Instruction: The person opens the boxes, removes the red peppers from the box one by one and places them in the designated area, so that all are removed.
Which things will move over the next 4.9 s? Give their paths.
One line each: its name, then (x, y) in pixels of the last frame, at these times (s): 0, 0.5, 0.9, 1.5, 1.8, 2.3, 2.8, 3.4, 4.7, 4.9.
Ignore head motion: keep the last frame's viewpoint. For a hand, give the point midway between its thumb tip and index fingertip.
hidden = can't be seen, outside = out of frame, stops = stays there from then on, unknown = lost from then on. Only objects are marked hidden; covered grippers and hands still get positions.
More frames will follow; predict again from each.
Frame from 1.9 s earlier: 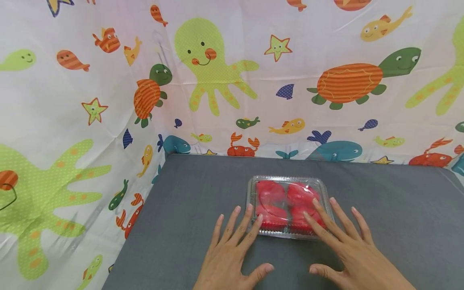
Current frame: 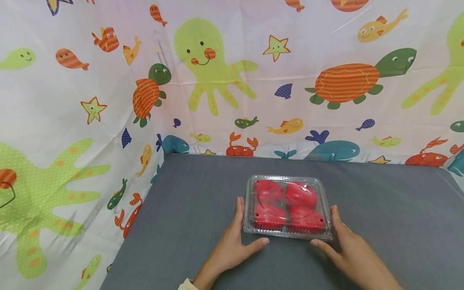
left hand: (254, 214) (255, 213) (255, 213) (253, 210) (250, 208) (250, 206) (250, 206) (249, 206) stops
right hand: (322, 222) (321, 223) (322, 222) (322, 224) (320, 225) (320, 227) (320, 223) (327, 223) (331, 208) (331, 204)

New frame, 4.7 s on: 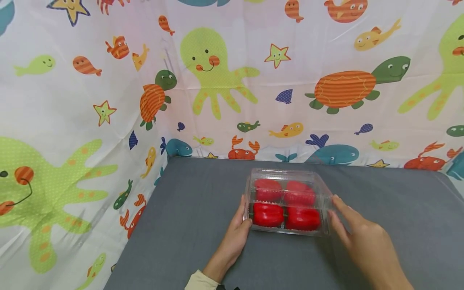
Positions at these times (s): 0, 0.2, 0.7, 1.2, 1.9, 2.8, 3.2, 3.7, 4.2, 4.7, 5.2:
clear plastic clamshell box: (287, 201) (287, 202) (287, 201) (288, 201) (287, 199) (288, 196) (288, 195) (287, 193) stops
right hand: (331, 208) (331, 205) (330, 196) (330, 191) (331, 182) (330, 173) (329, 170) (328, 169) (327, 167) (325, 166) (324, 165)

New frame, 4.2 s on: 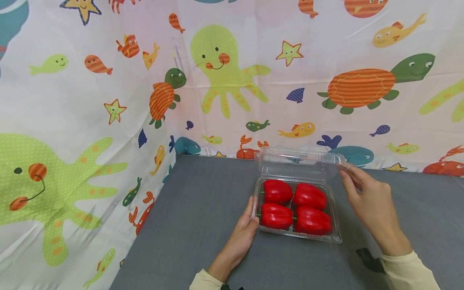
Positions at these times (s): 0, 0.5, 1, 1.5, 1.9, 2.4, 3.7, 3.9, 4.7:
clear plastic clamshell box: (297, 194) (297, 193) (297, 192) (297, 190) (297, 188) (297, 187) stops
right hand: (340, 170) (338, 169) (336, 168) (334, 169) (332, 170) (330, 171) (331, 171) (331, 172) (310, 209)

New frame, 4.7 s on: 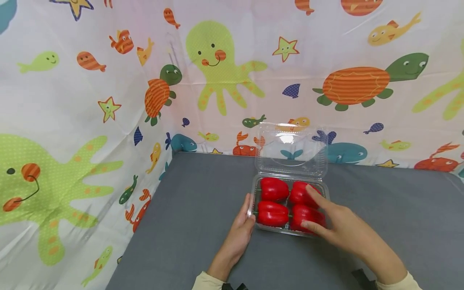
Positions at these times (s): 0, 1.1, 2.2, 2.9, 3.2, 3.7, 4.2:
right hand: (305, 205) (301, 215) (301, 218) stops

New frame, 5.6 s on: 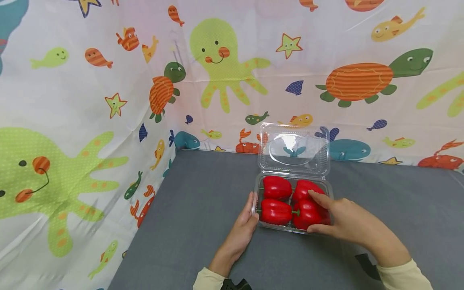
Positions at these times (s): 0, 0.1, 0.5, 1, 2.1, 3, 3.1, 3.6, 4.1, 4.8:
red bell pepper: (311, 215) (311, 215) (311, 215) (312, 214) (313, 211) (337, 191) (340, 191) (352, 187) (358, 188) (358, 188)
right hand: (308, 213) (308, 213) (309, 214) (310, 212) (313, 209) (338, 193) (341, 192) (352, 189) (358, 188) (357, 188)

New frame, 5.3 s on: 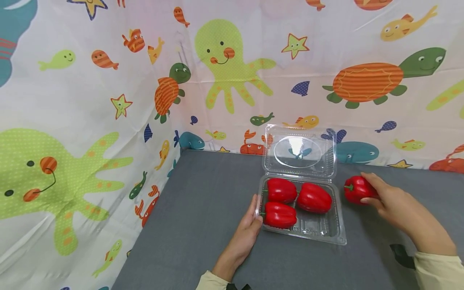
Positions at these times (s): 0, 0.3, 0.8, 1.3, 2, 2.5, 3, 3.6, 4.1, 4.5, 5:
right hand: (361, 189) (359, 189) (359, 190) (361, 190) (352, 185) (325, 189) (312, 196) stops

